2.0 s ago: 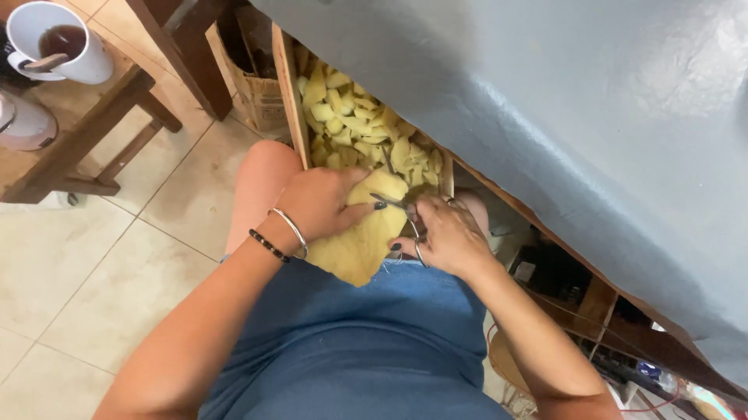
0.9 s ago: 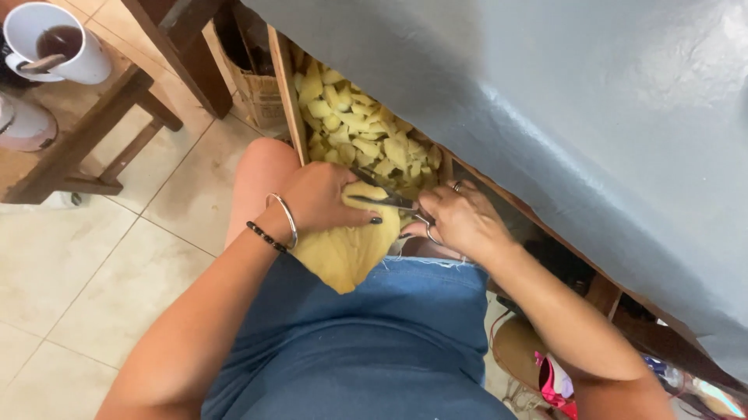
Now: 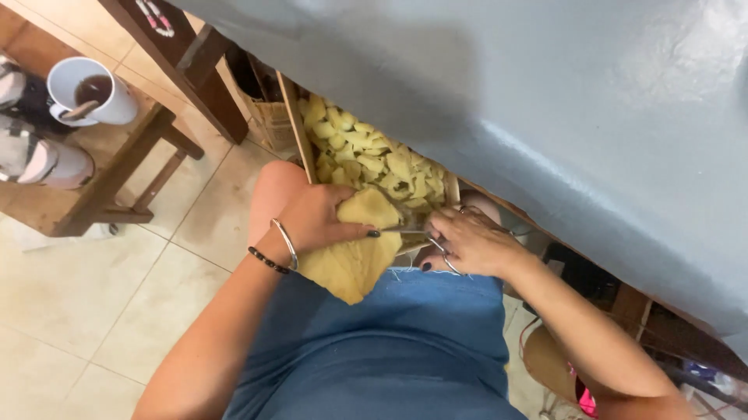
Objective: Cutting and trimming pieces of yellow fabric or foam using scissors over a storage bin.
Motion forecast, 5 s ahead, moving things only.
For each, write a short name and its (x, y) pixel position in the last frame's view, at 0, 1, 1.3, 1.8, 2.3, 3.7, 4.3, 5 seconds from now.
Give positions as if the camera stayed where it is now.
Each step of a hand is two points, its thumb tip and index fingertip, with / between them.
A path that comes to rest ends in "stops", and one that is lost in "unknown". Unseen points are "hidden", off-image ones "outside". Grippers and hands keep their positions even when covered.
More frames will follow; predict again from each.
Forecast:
large yellow foam piece: (352, 251) (376, 252) (380, 265) (372, 248) (381, 225) (358, 245) stops
metal scissors: (421, 232) (405, 228) (416, 235) (401, 230) (439, 225) (406, 222) (405, 229) (418, 232)
left hand: (369, 234)/(358, 211) (400, 228)/(395, 215) (401, 245)/(395, 232) (401, 229)/(396, 206) (393, 201)/(377, 158) (379, 234)/(354, 219) (379, 237)/(360, 227) (373, 229)/(356, 220)
right hand: (423, 271)/(435, 240) (407, 251)/(429, 241) (411, 251)/(429, 234) (404, 253)/(425, 252) (411, 243)/(422, 219) (402, 255)/(425, 230) (401, 258)/(422, 237) (411, 261)/(425, 263)

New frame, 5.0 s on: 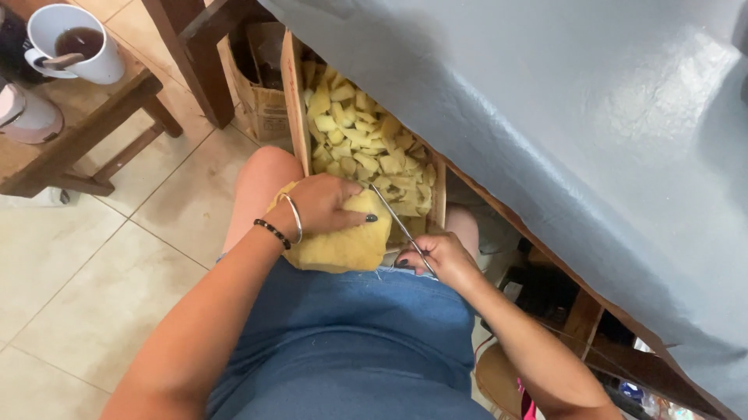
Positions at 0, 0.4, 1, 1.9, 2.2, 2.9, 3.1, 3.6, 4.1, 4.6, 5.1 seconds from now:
large yellow foam piece: (344, 238) (343, 233) (342, 233) (360, 227) (354, 227) (345, 234) (347, 228) (353, 243) (351, 235) (357, 252) (360, 263)
metal scissors: (404, 231) (408, 246) (392, 232) (398, 234) (405, 225) (380, 235) (393, 237) (394, 238) (389, 242) (387, 249) (392, 255)
left hand: (364, 221)/(347, 211) (359, 214)/(342, 206) (365, 213)/(345, 204) (371, 245)/(353, 194) (362, 221)/(357, 185) (349, 216)/(335, 192) (347, 209)/(335, 185) (359, 238)/(350, 198) (364, 229)/(352, 196) (366, 248)/(364, 213) (371, 250)/(373, 222)
right hand: (395, 258)/(408, 262) (400, 270)/(410, 260) (383, 263)/(393, 270) (390, 259)/(406, 262) (400, 251)/(411, 253) (380, 264)/(395, 266) (387, 266)/(396, 268) (389, 272)/(411, 261) (385, 272)/(401, 271) (385, 277)/(406, 255) (385, 287)/(407, 266)

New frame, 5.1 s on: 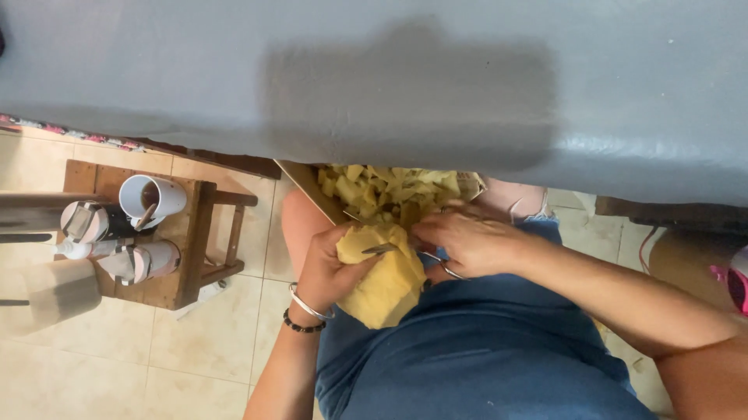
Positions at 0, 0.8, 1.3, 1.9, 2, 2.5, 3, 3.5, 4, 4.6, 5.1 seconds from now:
large yellow foam piece: (381, 275) (369, 258) (389, 258) (338, 257) (320, 263) (311, 297) (347, 275) (368, 249) (388, 259) (370, 260) (362, 263)
metal scissors: (415, 249) (421, 219) (416, 219) (450, 219) (451, 238) (428, 280) (365, 228) (493, 234) (496, 231) (430, 234) (413, 215)
left hand: (386, 258)/(375, 232) (367, 230)/(361, 212) (391, 223)/(386, 208) (312, 234)/(300, 222) (282, 248)/(273, 230) (294, 347)/(316, 289) (330, 299)/(305, 274) (358, 302)/(347, 289) (421, 218)/(393, 174) (372, 229)/(359, 200) (371, 220)/(359, 186)
right hand: (421, 284)/(436, 252) (436, 263)/(451, 229) (427, 246)/(448, 232) (456, 249)/(471, 239) (450, 281)/(456, 259) (417, 309)/(426, 272) (381, 262)/(381, 221) (490, 273)/(501, 256) (508, 271)/(514, 252) (441, 278)/(444, 244) (420, 252)/(434, 239)

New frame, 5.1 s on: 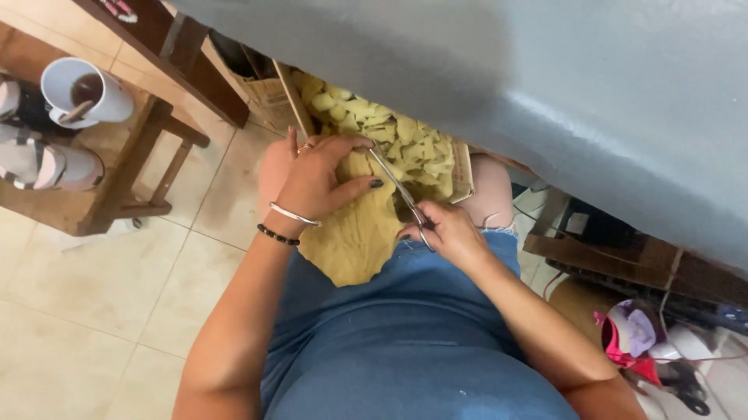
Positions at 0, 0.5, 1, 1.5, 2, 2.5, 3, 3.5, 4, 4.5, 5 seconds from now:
large yellow foam piece: (353, 228) (350, 227) (352, 237) (352, 234) (354, 238) (360, 230) (360, 235) (359, 232) (368, 239) (366, 234) (374, 236)
metal scissors: (406, 196) (416, 197) (413, 201) (414, 199) (413, 196) (415, 187) (429, 206) (417, 196) (418, 200) (417, 192) (423, 188)
left hand: (375, 187)/(372, 149) (370, 181)/(361, 153) (378, 199)/(373, 167) (378, 196)/(370, 157) (371, 203)/(361, 136) (363, 197)/(346, 161) (376, 203)/(371, 172) (366, 198)/(360, 161) (377, 204)/(381, 179) (369, 197)/(372, 165) (382, 199)/(386, 180)
right hand: (404, 234)/(419, 225) (412, 230)/(423, 231) (413, 242)/(427, 208) (413, 236)/(430, 228) (421, 237)/(435, 197) (419, 225)/(444, 215) (440, 253)/(448, 212) (421, 232)/(440, 223) (424, 241)/(435, 203) (423, 226)/(443, 219) (430, 223)/(452, 192)

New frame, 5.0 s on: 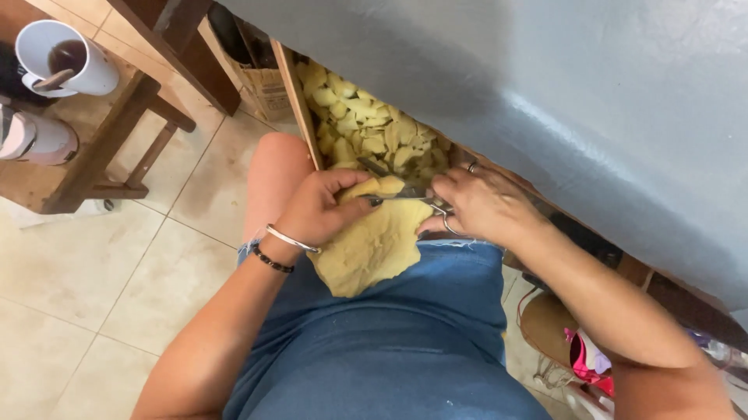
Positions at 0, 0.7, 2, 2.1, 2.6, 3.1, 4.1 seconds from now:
large yellow foam piece: (367, 240) (365, 232) (360, 238) (361, 241) (357, 239) (347, 235) (348, 242)
metal scissors: (418, 196) (427, 192) (423, 213) (415, 211) (412, 205) (436, 220) (401, 218)
left hand: (379, 203)/(384, 184) (376, 192)/(378, 178) (379, 207)/(385, 180) (377, 211)/(385, 190) (380, 201)/(382, 184) (363, 209)/(368, 171) (368, 207)/(368, 192)
right hand: (423, 231)/(447, 202) (434, 225)/(455, 219) (426, 255)/(444, 215) (411, 246)/(434, 213) (412, 235)/(438, 224) (433, 260)/(447, 229) (398, 246)/(416, 227)

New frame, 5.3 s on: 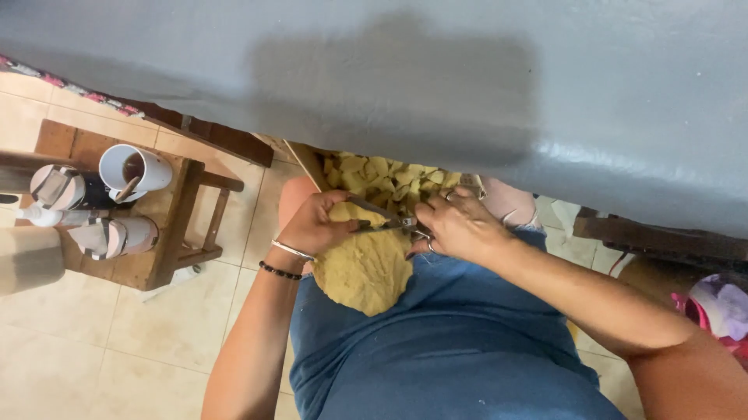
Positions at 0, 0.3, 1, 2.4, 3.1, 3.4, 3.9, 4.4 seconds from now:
large yellow foam piece: (362, 261) (363, 253) (370, 261) (685, 285) (490, 249) (474, 237) (465, 258) (533, 270)
metal scissors: (404, 223) (411, 214) (407, 223) outside (591, 277) (573, 260) (561, 293) (643, 332)
left hand: (366, 223)/(370, 206) (365, 219)/(360, 196) (374, 230)/(372, 214) (471, 222)/(475, 189) (390, 169)/(374, 168) (382, 162)/(383, 159) (375, 159)/(402, 147) (365, 206)/(398, 176)
right hand: (412, 256)/(420, 213) (422, 236)/(435, 230) (414, 259)/(433, 230) (648, 322)/(670, 290) (538, 285)/(550, 255) (525, 270)/(541, 232) (522, 294)/(527, 261) (573, 323)/(598, 298)

